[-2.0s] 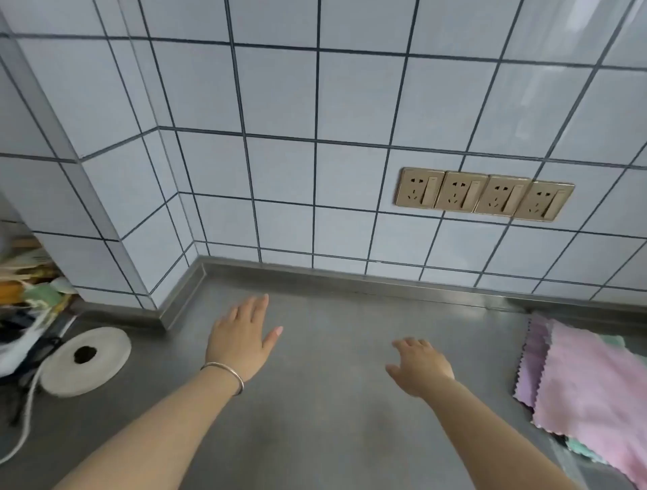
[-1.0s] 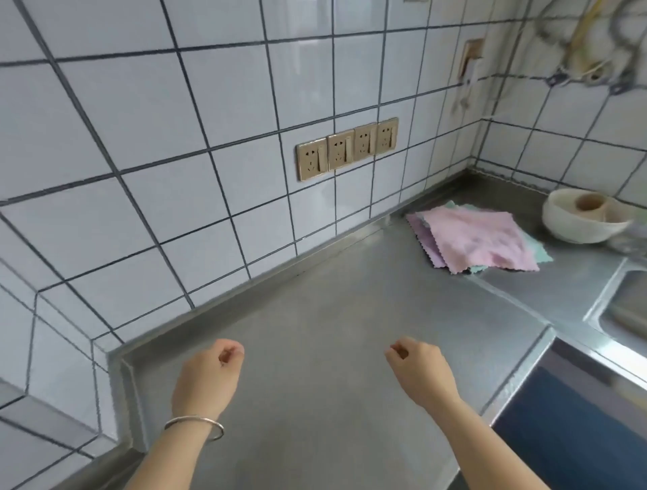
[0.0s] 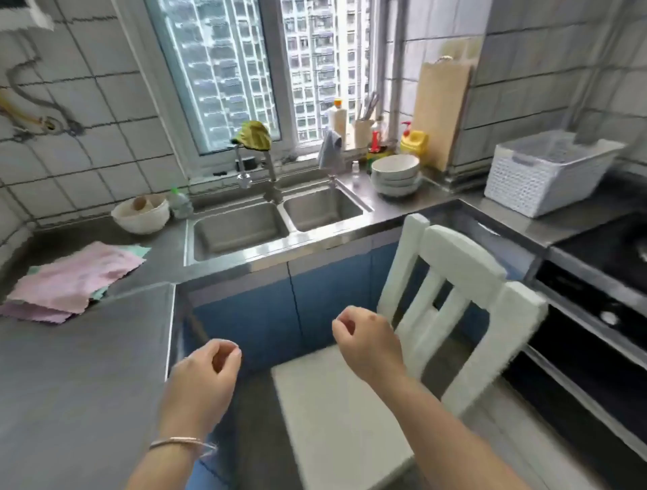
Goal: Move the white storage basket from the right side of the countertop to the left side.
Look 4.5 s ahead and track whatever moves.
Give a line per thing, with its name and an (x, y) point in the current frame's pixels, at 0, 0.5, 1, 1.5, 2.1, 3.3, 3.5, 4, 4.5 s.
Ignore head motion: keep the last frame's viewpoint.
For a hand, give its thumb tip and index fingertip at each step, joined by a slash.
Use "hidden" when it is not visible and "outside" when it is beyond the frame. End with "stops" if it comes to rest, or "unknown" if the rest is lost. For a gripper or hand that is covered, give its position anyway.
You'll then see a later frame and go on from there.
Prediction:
white perforated storage basket: (551, 174) (551, 174) (551, 174) (551, 174) (551, 174) (563, 164) (584, 152) (594, 109) (459, 179)
left hand: (236, 352)/(241, 355) (574, 274)/(555, 265) (602, 201)/(594, 197) (590, 161)/(578, 163) (545, 148)/(537, 156) (522, 142)/(527, 145) (534, 131)/(540, 134) (529, 94)/(540, 96) (423, 180)/(433, 188)
right hand: (334, 319)/(333, 332) outside outside outside (612, 135)/(608, 139) (620, 131)/(620, 141) outside/(646, 134) outside (507, 105)/(496, 118)

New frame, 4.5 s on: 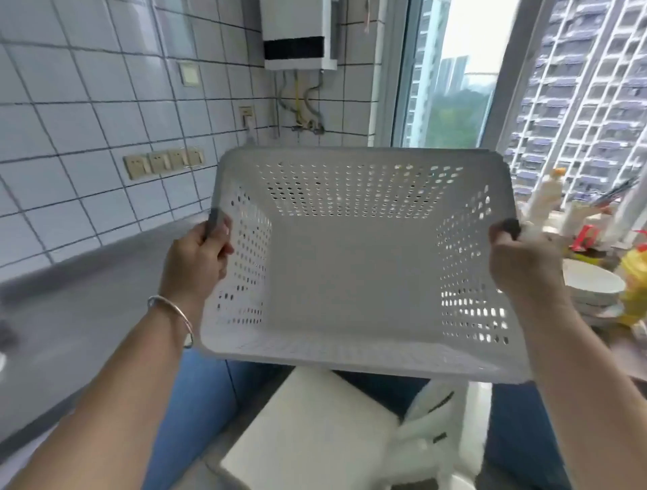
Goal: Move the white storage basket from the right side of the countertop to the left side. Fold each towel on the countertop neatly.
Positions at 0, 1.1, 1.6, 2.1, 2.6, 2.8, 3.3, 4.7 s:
white perforated storage basket: (364, 263) (53, 269) (66, 262) (68, 272) (67, 274) (67, 274) (65, 268) (40, 276)
left hand: (224, 214)/(238, 227) outside outside outside outside outside outside (240, 226)/(240, 224)
right hand: (500, 222)/(490, 233) (118, 214)/(117, 223) (119, 210)/(122, 213) (112, 220)/(112, 223) (110, 220)/(114, 224) (112, 220)/(116, 226) (113, 215)/(120, 220) (252, 223)/(251, 220)

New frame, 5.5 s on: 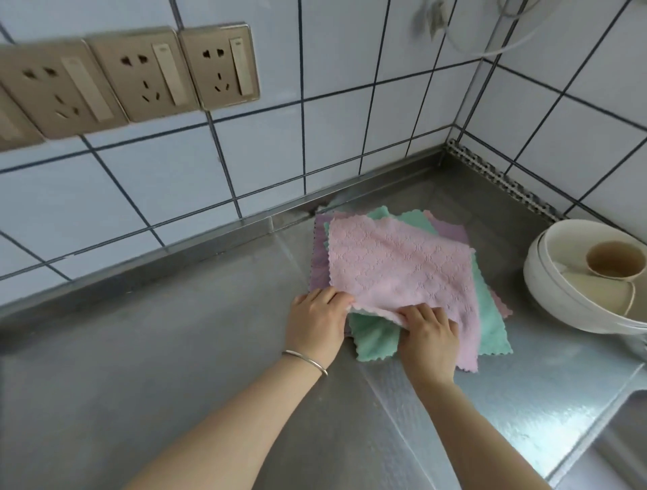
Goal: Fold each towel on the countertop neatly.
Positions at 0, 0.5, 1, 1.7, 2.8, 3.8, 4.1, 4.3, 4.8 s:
pink and green towel: (402, 275) (291, 270) (151, 344) (176, 464) outside outside outside outside outside
left hand: (338, 312)/(348, 315) (144, 219)/(158, 213) outside outside outside outside outside outside outside/(162, 486)
right hand: (413, 342)/(404, 328) (329, 222)/(325, 216) (231, 338)/(224, 335) outside (239, 453)/(246, 469) (240, 427)/(259, 421) (208, 463)/(225, 420) outside/(165, 482) outside/(283, 427)

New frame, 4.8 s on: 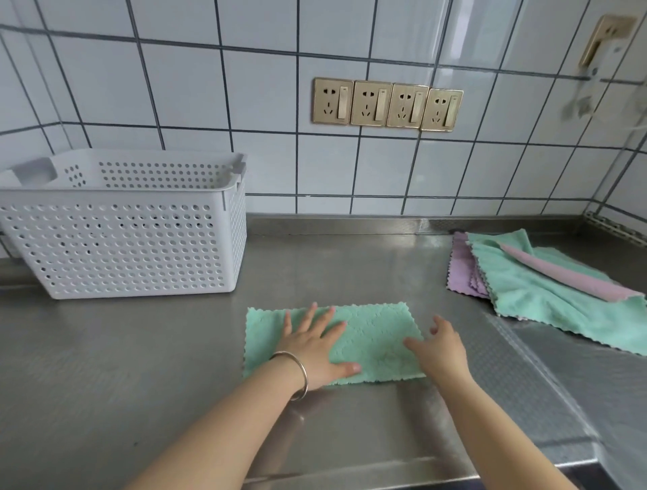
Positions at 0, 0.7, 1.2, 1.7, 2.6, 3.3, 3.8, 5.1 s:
pink and green towel: (339, 343) (315, 327) (298, 336) (293, 339) (282, 337) (286, 343) (296, 259) (296, 255)
pink and green towel: (554, 288) (554, 288) (554, 288) (554, 288) (554, 288) (554, 288) (554, 288) (568, 288)
left hand: (359, 364)/(343, 316) (308, 307)/(305, 317) (282, 298)/(278, 304) (282, 307)/(275, 313) (248, 301)/(250, 307) (291, 393)/(280, 328) (300, 276)/(289, 257) (400, 293)/(401, 285)
right hand: (405, 340)/(433, 318) (328, 352)/(305, 333) (327, 357)/(304, 313) (328, 356)/(303, 318) (317, 373)/(289, 351) (298, 386)/(304, 383) (301, 276)/(305, 261) (537, 275)/(534, 280)

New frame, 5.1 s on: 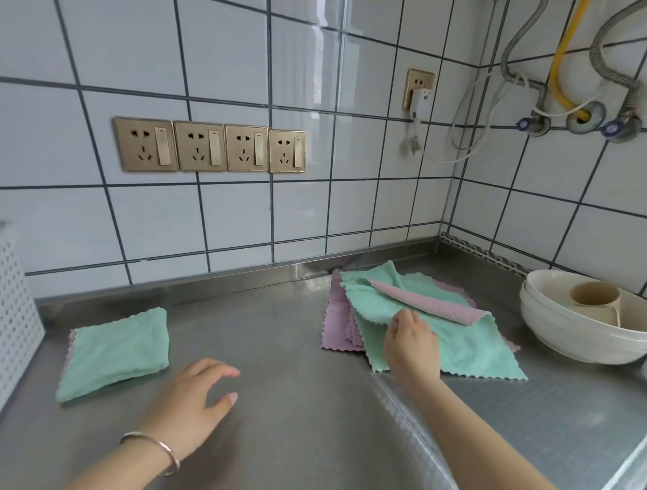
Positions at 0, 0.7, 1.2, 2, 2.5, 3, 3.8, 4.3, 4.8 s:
pink and green towel: (430, 321) (267, 351) (114, 318) outside outside outside outside outside outside
left hand: (244, 390)/(244, 378) (181, 359)/(172, 383) outside outside outside outside outside outside/(130, 486) outside
right hand: (397, 320)/(397, 325) (262, 230)/(253, 249) (230, 246)/(218, 255) outside (238, 428)/(231, 449) (230, 431)/(245, 397) outside/(274, 436) outside/(217, 489) outside

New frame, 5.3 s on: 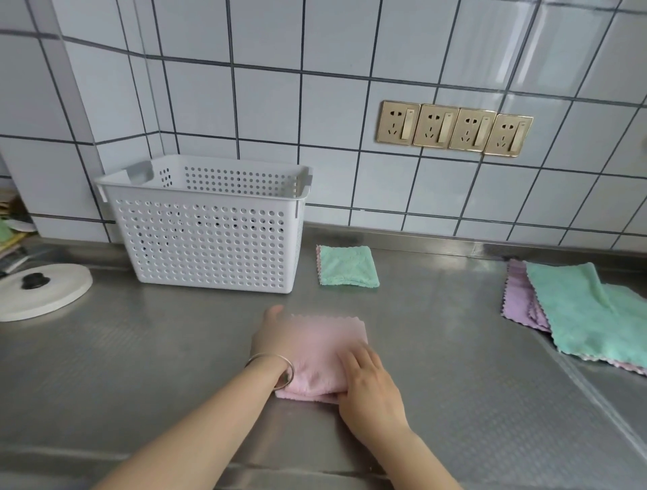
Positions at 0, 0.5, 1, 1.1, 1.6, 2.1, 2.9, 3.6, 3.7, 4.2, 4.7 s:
pink and green towel: (321, 357) (320, 356) (324, 359) (324, 359) (330, 364) (353, 252) (340, 261) (327, 264) stops
green towel with pink underside: (586, 313) (586, 313) (586, 313) (586, 313) (586, 313) (586, 313) (586, 313) (586, 313) (586, 313) (608, 327) (626, 324)
left hand: (287, 324)/(282, 309) (289, 318)/(287, 323) (323, 359)/(317, 324) (321, 362)/(312, 324) (304, 356)/(286, 360) (331, 250)/(337, 249) (315, 256)/(321, 253) (397, 287)/(401, 265) (426, 303)/(430, 283) (514, 339)/(517, 335) (599, 331)/(604, 334)
right hand: (338, 378)/(335, 338) (343, 389)/(329, 361) (332, 365)/(332, 339) (335, 372)/(337, 336) (365, 365)/(368, 342) (380, 253)/(391, 240) (368, 265)/(369, 269) (532, 310)/(541, 305) (555, 330)/(570, 327) (579, 343)/(561, 338) (631, 343)/(630, 337)

